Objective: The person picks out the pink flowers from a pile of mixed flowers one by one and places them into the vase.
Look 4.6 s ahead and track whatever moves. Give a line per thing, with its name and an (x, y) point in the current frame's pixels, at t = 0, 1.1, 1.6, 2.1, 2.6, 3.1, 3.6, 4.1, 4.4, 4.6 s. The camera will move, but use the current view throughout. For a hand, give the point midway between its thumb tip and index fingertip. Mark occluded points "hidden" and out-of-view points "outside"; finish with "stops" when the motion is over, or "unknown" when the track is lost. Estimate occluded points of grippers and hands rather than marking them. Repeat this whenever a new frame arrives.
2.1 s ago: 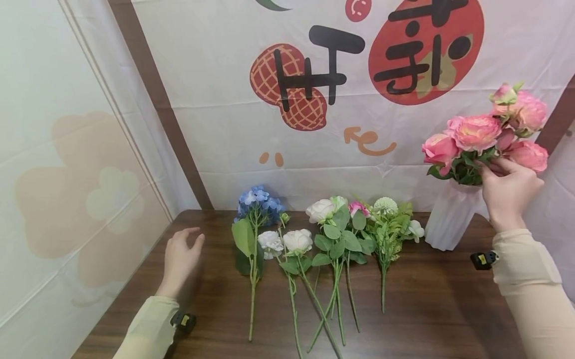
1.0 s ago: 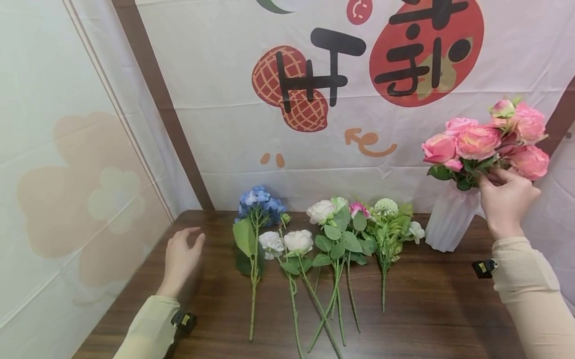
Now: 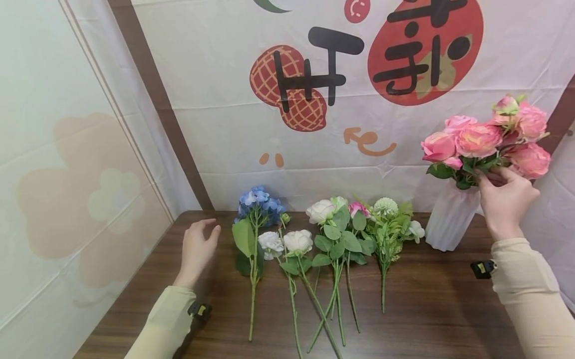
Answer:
left hand: (205, 223) (239, 210) (259, 207) (280, 212) (296, 217) (317, 217) (338, 224) (337, 231) (340, 227) (340, 227)
right hand: (469, 166) (473, 171) (466, 175) (421, 191) (392, 204) (380, 206) (373, 202) (367, 201) stops

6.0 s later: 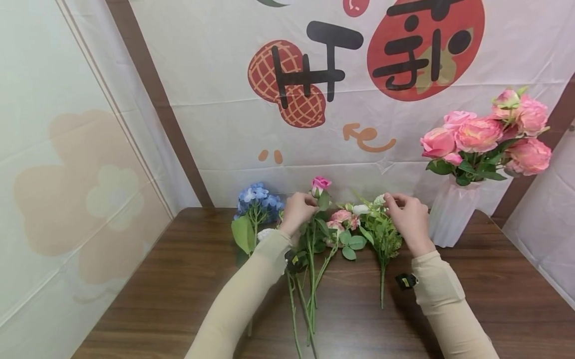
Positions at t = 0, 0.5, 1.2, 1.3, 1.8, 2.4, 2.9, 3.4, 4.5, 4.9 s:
magenta rose: (321, 186) (305, 180) (286, 181) (285, 181) (286, 175) (287, 167) (293, 164) (301, 165) (303, 164) (306, 165)
left hand: (307, 207) (294, 202) (283, 202) (284, 202) (287, 196) (292, 187) (300, 181) (311, 180) (316, 181) (317, 184)
right hand: (373, 194) (374, 194) (367, 195) (366, 194) (358, 194) (352, 191) (342, 188) (336, 187) (329, 197) (331, 198)

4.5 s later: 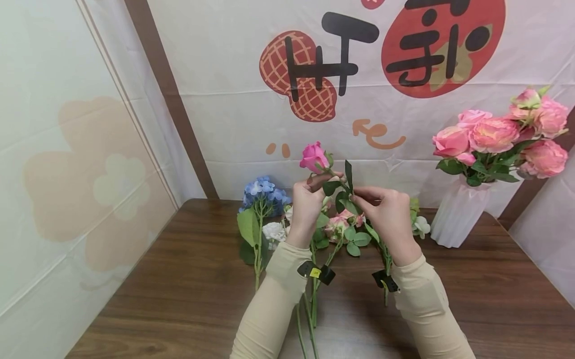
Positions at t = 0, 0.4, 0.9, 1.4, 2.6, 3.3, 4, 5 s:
magenta rose: (314, 159) (318, 159) (322, 159) (338, 148) (384, 120) (404, 108) (466, 86) (482, 116)
left hand: (327, 177) (327, 179) (322, 181) (301, 182) (248, 198) (226, 203) (212, 208) (204, 214)
right hand: (339, 193) (341, 194) (346, 193) (368, 177) (423, 143) (439, 134) (477, 129) (482, 152)

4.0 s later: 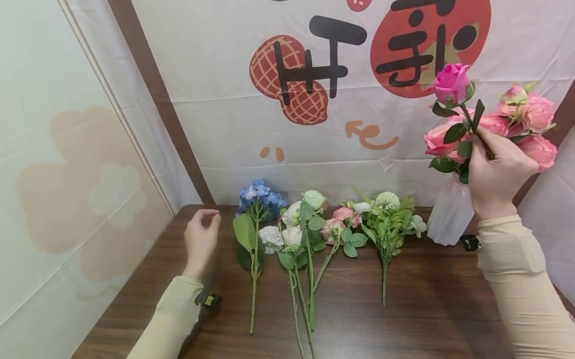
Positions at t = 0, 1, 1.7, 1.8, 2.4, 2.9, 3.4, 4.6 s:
magenta rose: (452, 85) (470, 114) (457, 129) (457, 130) (477, 138) (497, 136) (500, 139) (513, 147)
left hand: (206, 213) (199, 219) (195, 221) (195, 221) (185, 224) stops
right hand: (465, 126) (472, 150) (463, 159) (462, 158) (471, 152) (488, 154) (485, 154) (489, 165)

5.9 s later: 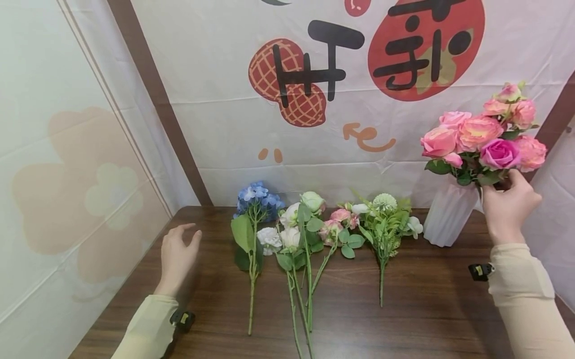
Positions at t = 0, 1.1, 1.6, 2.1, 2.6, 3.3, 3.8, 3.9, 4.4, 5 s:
pink peony spray: (339, 225) (339, 225) (339, 225) (339, 225) (339, 225) (339, 225) (343, 223) (342, 223) (343, 221) (344, 211)
left hand: (186, 228) (225, 203) (253, 195) (280, 192) (308, 198) (326, 228) (325, 235) (325, 235) (323, 234) (328, 228)
right hand: (479, 173) (459, 177) (407, 181) (389, 190) (375, 192) (372, 193) (368, 196) (368, 197) (369, 198) (375, 192)

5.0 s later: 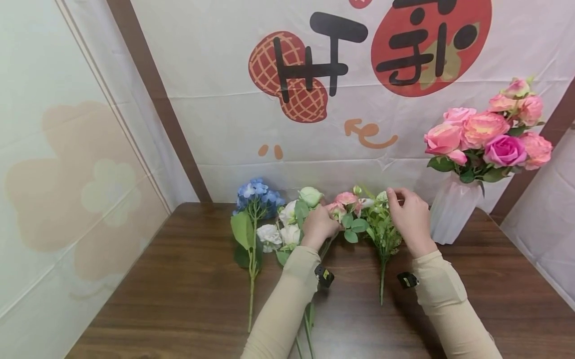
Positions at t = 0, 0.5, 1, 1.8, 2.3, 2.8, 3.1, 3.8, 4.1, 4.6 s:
pink peony spray: (346, 208) (352, 185) (339, 167) (322, 162) (325, 163) (328, 166) (329, 164) (365, 143) (378, 136) (386, 130)
left hand: (328, 226) (331, 208) (328, 193) (323, 186) (328, 186) (332, 190) (332, 187) (294, 194) (278, 198) (253, 205)
right hand: (377, 190) (378, 186) (371, 180) (343, 189) (341, 196) (346, 198) (347, 196) (384, 173) (396, 164) (407, 152)

